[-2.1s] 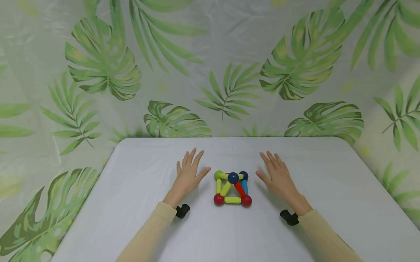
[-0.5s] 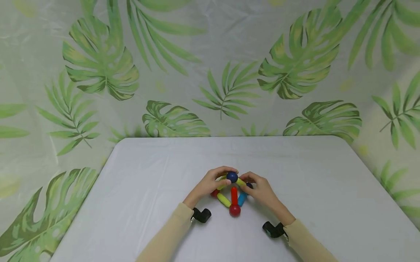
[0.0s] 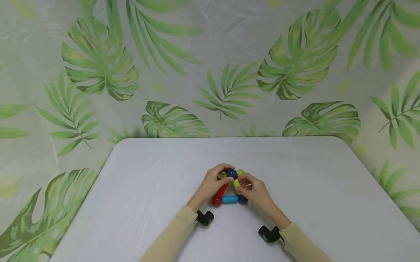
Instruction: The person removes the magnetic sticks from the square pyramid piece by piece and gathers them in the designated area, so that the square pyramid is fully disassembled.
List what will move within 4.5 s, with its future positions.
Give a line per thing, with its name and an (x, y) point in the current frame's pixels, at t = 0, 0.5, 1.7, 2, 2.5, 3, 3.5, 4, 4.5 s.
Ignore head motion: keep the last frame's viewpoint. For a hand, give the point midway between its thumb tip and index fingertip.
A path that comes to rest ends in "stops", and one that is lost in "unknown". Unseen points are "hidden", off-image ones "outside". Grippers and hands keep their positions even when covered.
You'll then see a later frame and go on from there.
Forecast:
dark blue magnetic ball: (232, 175) (232, 174) (232, 175) (233, 176) (233, 178) (217, 157) (216, 150) stops
red magnetic stick: (222, 190) (223, 190) (224, 175) stops
yellow-green magnetic stick: (237, 183) (239, 190) (221, 190) stops
yellow-green magnetic stick: (223, 175) (224, 175) hidden hidden (238, 182) stops
yellow-green magnetic stick: hidden (241, 176) (238, 190) stops
red magnetic ball: (217, 201) (216, 200) (220, 175) (220, 175) (217, 175) stops
light blue magnetic stick: (230, 199) (229, 201) hidden hidden hidden (215, 187) stops
dark blue magnetic ball: (243, 199) (243, 203) (215, 198) stops
red magnetic stick: hidden (243, 188) (228, 198) stops
green magnetic ball: (241, 173) (244, 177) (242, 201) (242, 201) stops
left hand: (235, 171) (235, 173) (236, 174) (236, 175) (237, 175) (220, 156) (219, 149) (217, 148) (225, 177)
right hand: (239, 184) (243, 175) (242, 184) (242, 175) (240, 179) (241, 177) stops

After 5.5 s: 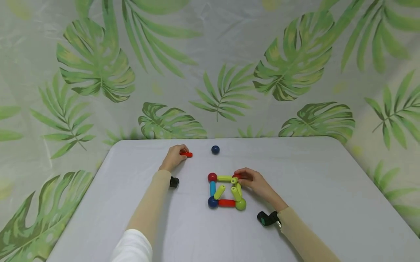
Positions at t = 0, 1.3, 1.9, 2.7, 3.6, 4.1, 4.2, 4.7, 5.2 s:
yellow-green magnetic stick: (219, 192) (203, 191) (185, 167) (183, 161) (185, 157) stops
yellow-green magnetic stick: (234, 180) (234, 180) (234, 180) (234, 180) (234, 180) (219, 170) (207, 166) (184, 162) hidden
left hand: (191, 154) (210, 192) (192, 166) (185, 160) (231, 177) (217, 170) (207, 166) (183, 161) (200, 164)

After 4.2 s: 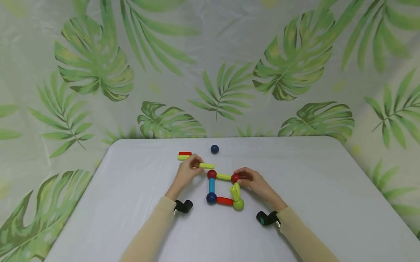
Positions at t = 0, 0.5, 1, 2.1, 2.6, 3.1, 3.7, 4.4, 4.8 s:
yellow-green magnetic stick: (207, 166) (184, 162) hidden (184, 160) stops
yellow-green magnetic stick: (235, 193) (235, 193) (235, 193) (201, 171) (182, 165) stops
red magnetic ball: (211, 175) (211, 175) (211, 175) (211, 175) (211, 175) (211, 175) (213, 179) (205, 151) (206, 151)
left hand: (207, 166) (183, 160) (199, 163) (202, 170) (182, 164) (192, 164) (221, 179) (210, 149) (211, 151)

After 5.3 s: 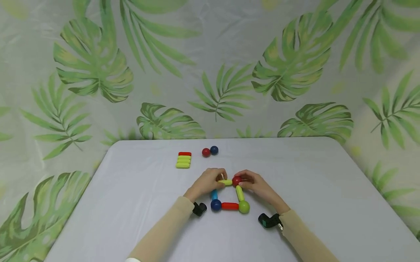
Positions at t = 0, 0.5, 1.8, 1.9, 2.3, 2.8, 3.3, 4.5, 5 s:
yellow-green magnetic stick: (225, 182) (198, 170) (184, 168) stops
light blue magnetic stick: (214, 194) (214, 194) (217, 189) (215, 185) (182, 175) stops
dark blue magnetic ball: (216, 205) (216, 205) (216, 205) (216, 205) (216, 205) (216, 205) (216, 206) (212, 160) (219, 169)
left hand: (229, 181) (201, 171) (220, 188) (217, 184) (184, 175) (185, 172) (223, 208) (215, 160) (236, 208)

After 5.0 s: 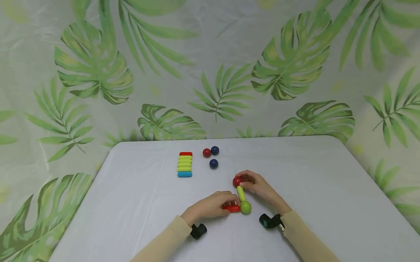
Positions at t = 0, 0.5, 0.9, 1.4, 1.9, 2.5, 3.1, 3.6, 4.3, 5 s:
red magnetic stick: (232, 208) (208, 188) (186, 178) stops
green magnetic ball: (245, 207) (245, 207) (238, 208) (219, 199) (213, 190) (208, 162) stops
yellow-green magnetic stick: (241, 194) (241, 194) (238, 194) (231, 194) (228, 195) (228, 194) (228, 194) (227, 196) (223, 197) (201, 188)
red magnetic ball: (237, 182) (236, 182) (237, 182) (242, 188) (240, 192) (240, 191) (240, 192) (239, 193) (235, 193) (241, 182)
left hand: (237, 208) (213, 188) (188, 178) (212, 185) (220, 190) (214, 161) (227, 194) (227, 196) (223, 198) (202, 188)
right hand: (240, 179) (240, 179) (239, 180) (242, 185) (241, 189) (241, 189) (241, 189) (239, 191) (238, 191) (244, 180)

